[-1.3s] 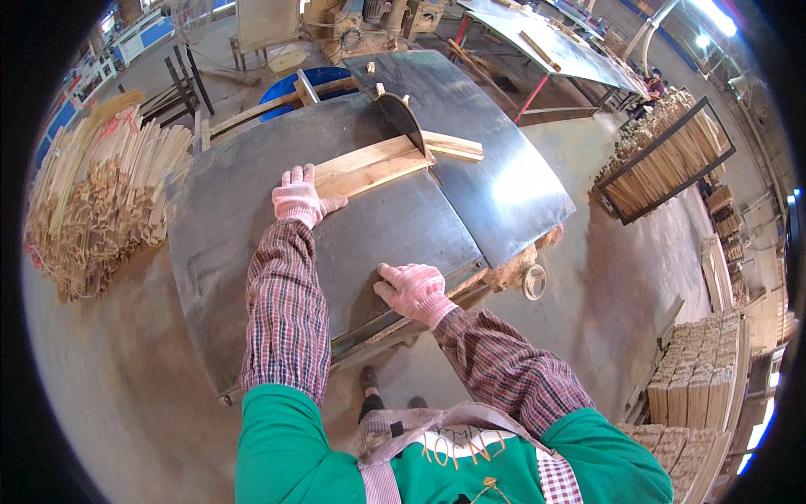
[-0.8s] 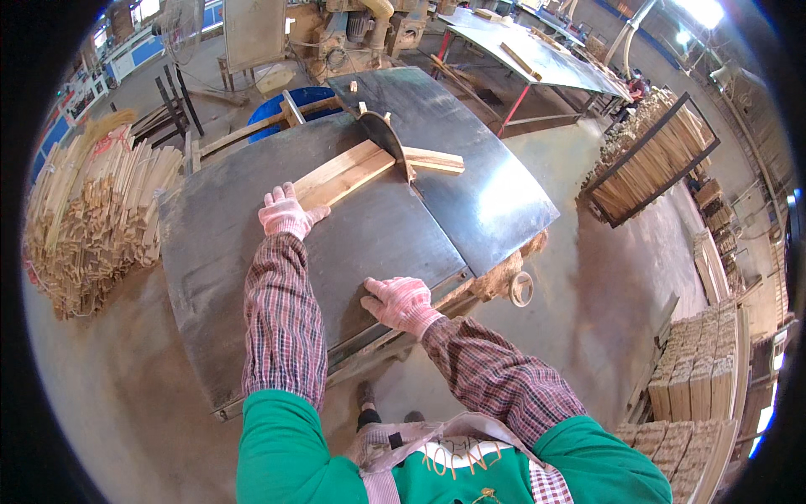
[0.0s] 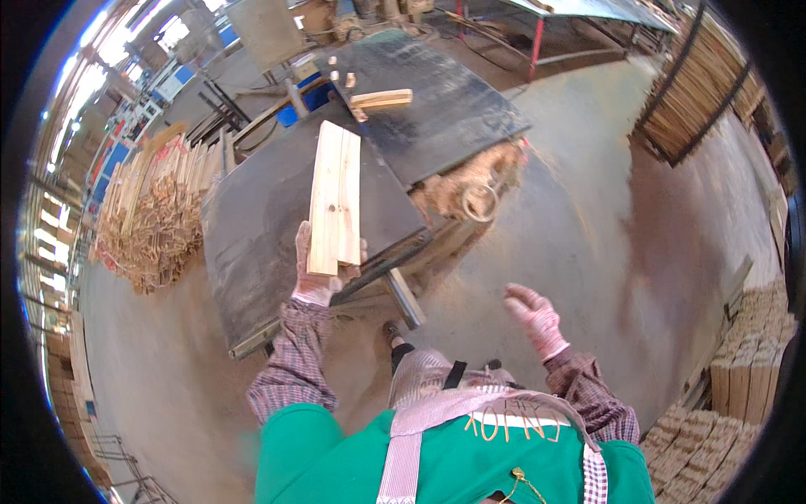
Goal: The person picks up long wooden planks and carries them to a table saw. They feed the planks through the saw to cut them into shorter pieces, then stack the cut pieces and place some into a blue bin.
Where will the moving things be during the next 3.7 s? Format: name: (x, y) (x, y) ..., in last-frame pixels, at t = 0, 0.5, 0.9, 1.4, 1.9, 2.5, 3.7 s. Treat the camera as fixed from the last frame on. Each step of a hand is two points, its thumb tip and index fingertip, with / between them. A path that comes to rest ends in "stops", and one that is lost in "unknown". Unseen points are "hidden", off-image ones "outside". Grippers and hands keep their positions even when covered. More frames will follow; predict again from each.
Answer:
light wooden plank: (325, 198) (537, 206) (581, 170) (603, 146) (610, 120) (486, 68) (422, 105)
light wooden plank: (349, 202) (559, 211) (599, 159) (611, 145) (615, 118) (485, 67) (497, 60)
left hand: (302, 222)/(349, 221) (498, 222)/(556, 240) (599, 192)/(594, 200) (573, 143)/(540, 131) (526, 137)/(499, 134) (530, 62)/(523, 66) (433, 99)/(429, 108)
right hand: (503, 303)/(504, 288) (574, 231)/(555, 223) (600, 182)/(593, 180) (609, 155)/(605, 157) (617, 128)/(613, 132) (540, 81)/(512, 67) (525, 57)/(513, 62)

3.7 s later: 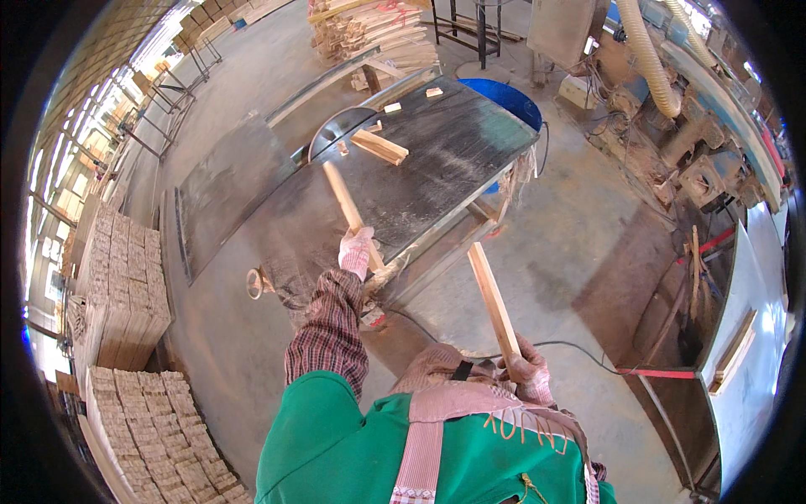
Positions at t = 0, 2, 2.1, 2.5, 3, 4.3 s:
light wooden plank: (353, 217) (417, 131) (417, 130) (503, 168) (519, 170) (456, 111)
light wooden plank: (496, 309) (543, 218) (545, 215) (514, 175) (528, 166) (463, 107)
pair of short wooden offcuts: (379, 146) (379, 146) (379, 146) (379, 146) (426, 112) (359, 234)
small wood scrap: (392, 107) (393, 106) (394, 104) (395, 103) (395, 103) (485, 76)
small wood scrap: (433, 92) (433, 92) (433, 92) (433, 92) (433, 92) (510, 81)
small wood scrap: (374, 127) (374, 127) (374, 127) (374, 127) (374, 127) (503, 90)
left hand: (369, 227)/(367, 227) (438, 144)/(430, 140) (441, 147)/(432, 142) (523, 192)/(514, 184) (444, 136)/(417, 124) (376, 250)/(353, 233)
right hand: (510, 357)/(509, 337) (565, 257)/(556, 246) (565, 254)/(556, 244) (524, 211)/(530, 193) (538, 189)/(522, 191) (476, 146)/(477, 119)

